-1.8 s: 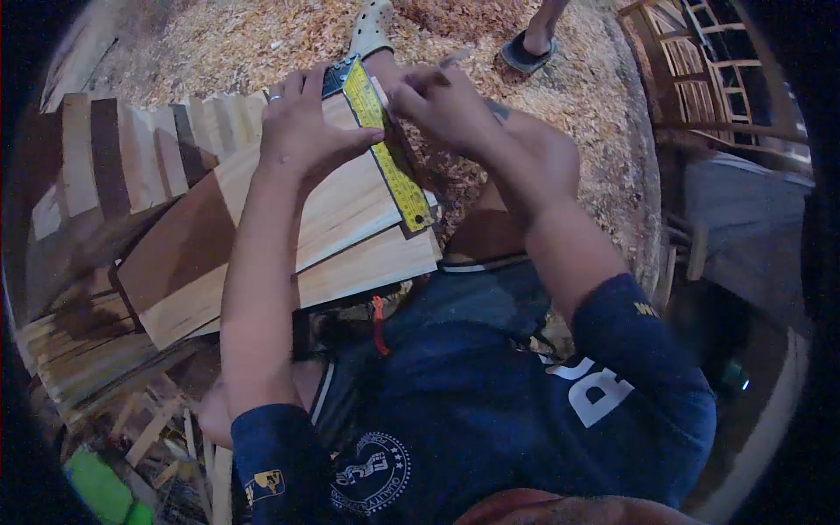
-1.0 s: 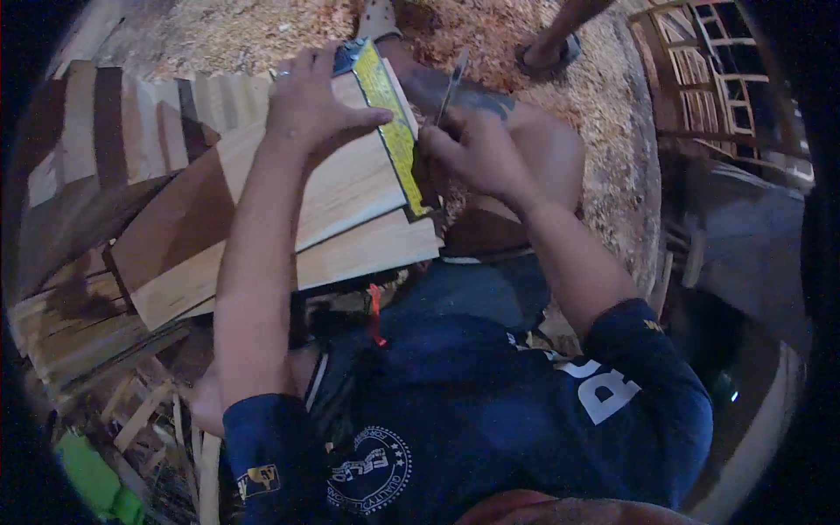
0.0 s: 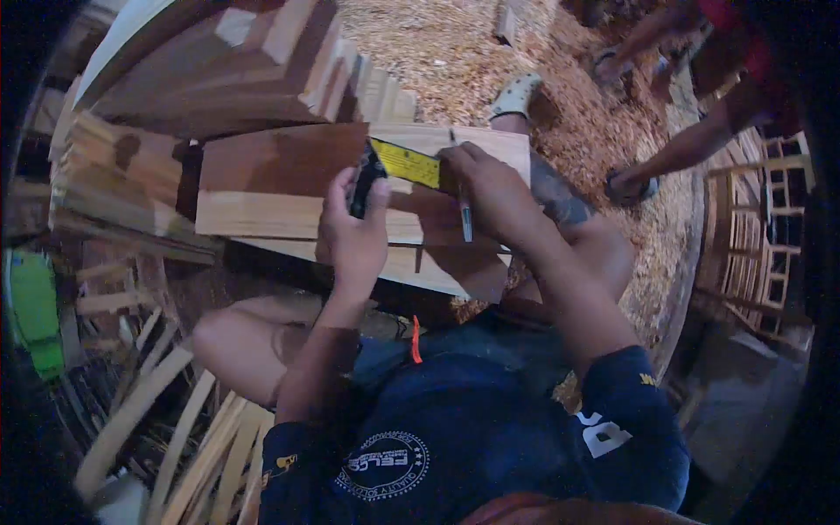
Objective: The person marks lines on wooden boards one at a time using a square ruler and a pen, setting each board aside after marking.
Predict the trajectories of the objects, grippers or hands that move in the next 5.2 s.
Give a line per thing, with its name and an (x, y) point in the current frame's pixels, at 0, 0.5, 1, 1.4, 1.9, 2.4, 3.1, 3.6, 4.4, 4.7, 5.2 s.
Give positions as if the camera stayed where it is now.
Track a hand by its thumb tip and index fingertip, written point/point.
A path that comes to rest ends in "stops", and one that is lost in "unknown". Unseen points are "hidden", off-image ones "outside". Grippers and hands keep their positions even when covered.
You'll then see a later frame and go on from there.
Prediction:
yellow try square with dark handle: (400, 163) (468, 158) (475, 143) (431, 185) (593, 148) (642, 188) (432, 228) stops
clear ballpoint pen: (463, 197) (507, 194) (507, 199) (474, 214) (603, 203) (660, 276) (602, 95) (679, 78) (597, 179) (603, 180) (606, 170)
tan wooden board with a knot: (354, 184) (326, 230) (309, 254) (149, 277) hidden (388, 212) (352, 209) stops
long curved wooden template board: (125, 37) (125, 37) (125, 37) (125, 37) (125, 37) (125, 37) (125, 37) outside (338, 146) (335, 142) (324, 140)
left hand: (386, 185)/(353, 170) (305, 258)/(309, 261) (272, 270)/(284, 259) (81, 351)/(96, 314) (56, 199)/(43, 182) (378, 191)/(353, 163) (273, 177)/(276, 176) (152, 109)/(188, 89) (189, 227)/(184, 224) (203, 215)/(200, 196) (198, 213)/(198, 196)
right hand: (455, 178)/(447, 158) (491, 150)/(489, 161) (489, 171)/(499, 158) (473, 204)/(472, 181) (601, 189)/(623, 179) (639, 233)/(659, 212) (552, 13)/(497, 29) (606, 31)/(587, 12) (571, 155)/(566, 141) (577, 158)/(570, 144) (579, 157)/(576, 140)

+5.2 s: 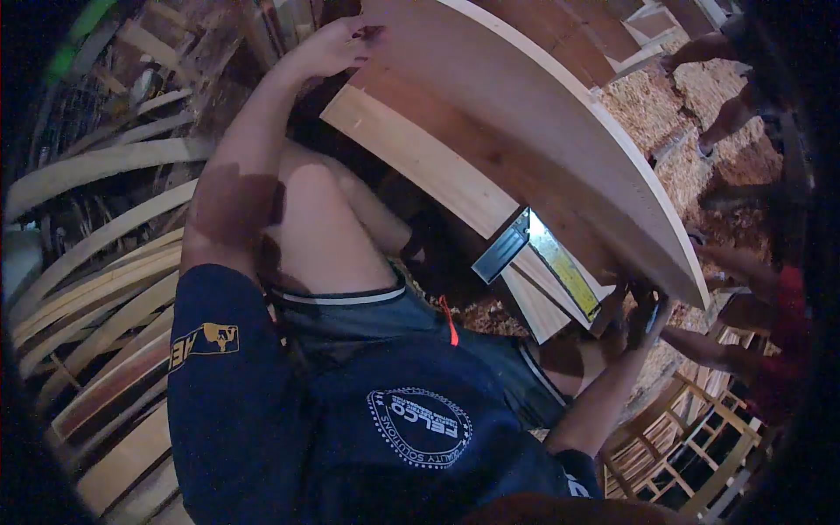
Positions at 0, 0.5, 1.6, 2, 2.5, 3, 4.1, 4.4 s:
clear ballpoint pen: (652, 315) (658, 313) (637, 305) (642, 309) (663, 345) (643, 316) stops
long curved wooden template board: (545, 118) (532, 108) (554, 148) (553, 155) (493, 129) (511, 120) (504, 117) (504, 115)
left hand: (377, 44)/(387, 30) (375, 18)/(390, 27) (353, 47)/(360, 24) (353, 53)/(355, 27) (344, 44)/(338, 28) (373, 55)/(365, 36) stops
right hand: (645, 292)/(653, 280) (648, 289)/(652, 279) (643, 281)/(644, 273) (653, 280)/(653, 270) (662, 313)/(654, 303) (637, 295)/(638, 288) stops

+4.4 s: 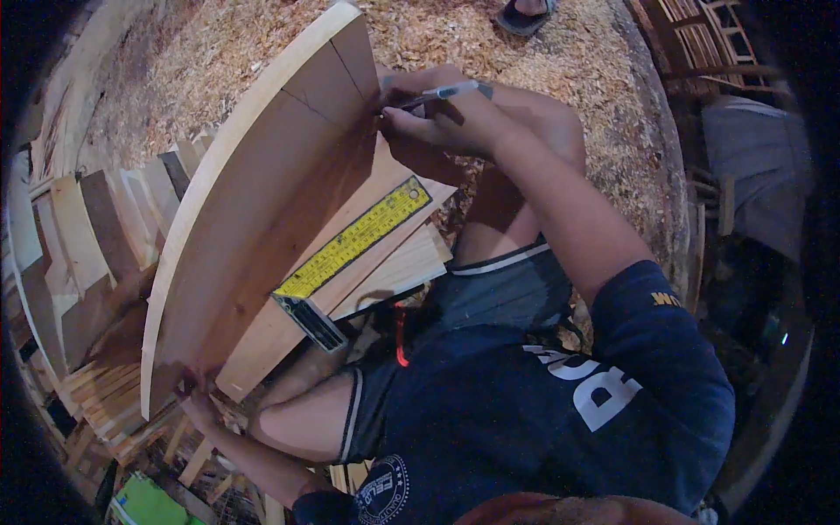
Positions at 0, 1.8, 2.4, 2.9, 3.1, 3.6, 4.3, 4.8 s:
yellow try square with dark handle: (341, 247) hidden (369, 193) (393, 168) (392, 165) (392, 164) (394, 162) (389, 156)
clear ballpoint pen: (433, 96) hidden (471, 86) (475, 96) (498, 94) (459, 114) (442, 125) (491, 178)
long curved wooden template board: (243, 188) hidden (21, 241) stops

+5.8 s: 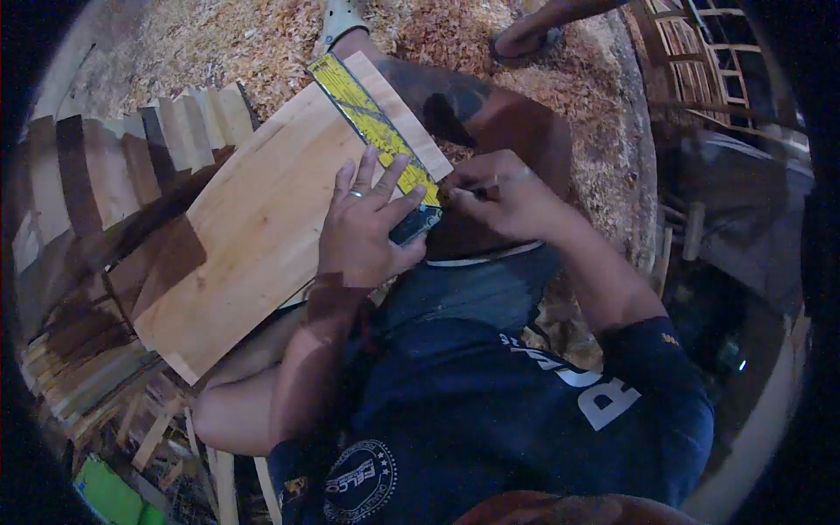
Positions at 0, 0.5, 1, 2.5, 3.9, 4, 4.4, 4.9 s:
yellow try square with dark handle: (387, 142) (380, 143) (214, 262) hidden hidden hidden hidden hidden
clear ballpoint pen: (475, 185) (412, 100) (354, 35) hidden (212, 292) (210, 302) (231, 294) (261, 264)
tan wooden board with a knot: (276, 217) (276, 217) (254, 229) (121, 290) (175, 440) (162, 432) (142, 399) (142, 369)
left hand: (413, 235)/(422, 193) (417, 243)/(417, 198) (316, 335)/(276, 307) (161, 419)/(135, 440) (171, 468)/(175, 464) (162, 460)/(167, 456) (132, 426)/(137, 423) (131, 398)/(133, 398)
right hand: (452, 191)/(447, 181) (331, 37)/(330, 29) (346, 31)/(344, 37) unknown

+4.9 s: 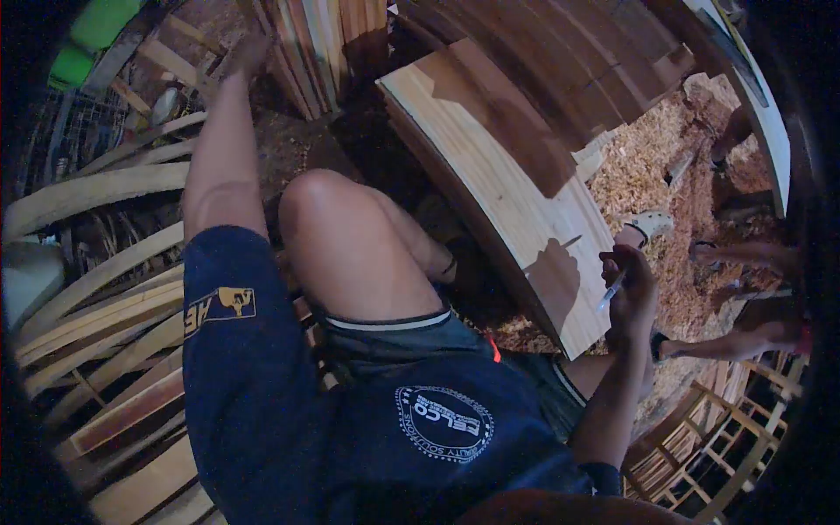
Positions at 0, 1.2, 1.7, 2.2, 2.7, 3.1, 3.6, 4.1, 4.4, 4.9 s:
yellow try square with dark handle: (738, 42) hidden hidden (606, 263) (613, 290) (609, 304) (617, 302) (617, 300) (619, 300) (623, 305)
clear ballpoint pen: (616, 285) (614, 313) (638, 282) (641, 302) (637, 299) (670, 335) (653, 330) (660, 306) (627, 367) (672, 284)
pale streaked wooden board: (505, 190) (522, 209) (533, 202) (542, 206) (532, 198) (523, 189) stops
left hand: (276, 40)/(270, 42) (663, 31)/(637, 7) (774, 172)/(772, 101) (567, 338)/(601, 324) (574, 327)/(604, 320) (570, 337)/(597, 333) (581, 333)/(610, 329) (581, 334)/(610, 329) (583, 335)/(607, 326) (594, 345)/(608, 326)
right hand: (610, 263)/(614, 253) (619, 309)/(634, 306) (638, 276)/(643, 278) (638, 289)/(637, 281) (638, 287)/(636, 282) (673, 316)/(669, 304) (657, 311)/(652, 301) (659, 294)/(660, 285) (625, 346)/(624, 341) (659, 279)/(657, 277)

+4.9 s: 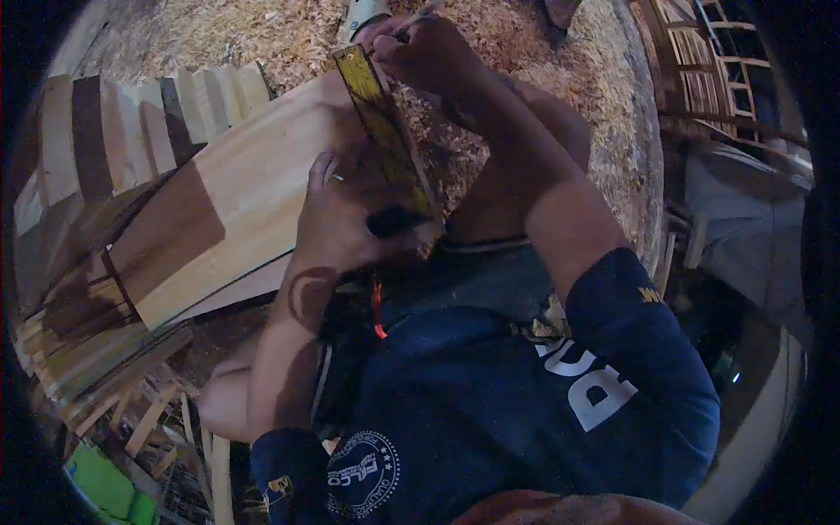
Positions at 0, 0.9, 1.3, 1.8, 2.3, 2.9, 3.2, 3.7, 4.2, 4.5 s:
yellow try square with dark handle: (391, 142) (384, 211) (356, 34) (383, 50) (428, 79) (514, 8) (604, 33) (322, 220) (307, 207) (307, 207)
clear ballpoint pen: (409, 24) (448, 234) (387, 71) (422, 107) (491, 191) (584, 90) (650, 111) (326, 254) (178, 46) hidden
pale streaked wooden board: (249, 197) (249, 197) (249, 197) (256, 211) (218, 280) hidden (256, 187) (267, 235) (243, 224) (243, 224)
left hand: (413, 233)/(404, 189) (373, 311)/(349, 275) (275, 307)/(273, 301) (275, 294)/(290, 277) (172, 383)/(167, 332) unknown
right hand: (387, 50)/(387, 49) (382, 193)/(363, 172) (345, 60)/(340, 53) (408, 97)/(410, 83) (381, 221)/(410, 115) (541, 44)/(557, 38) (601, 71)/(616, 45) (330, 274)/(289, 236) (137, 88)/(166, 78) unknown

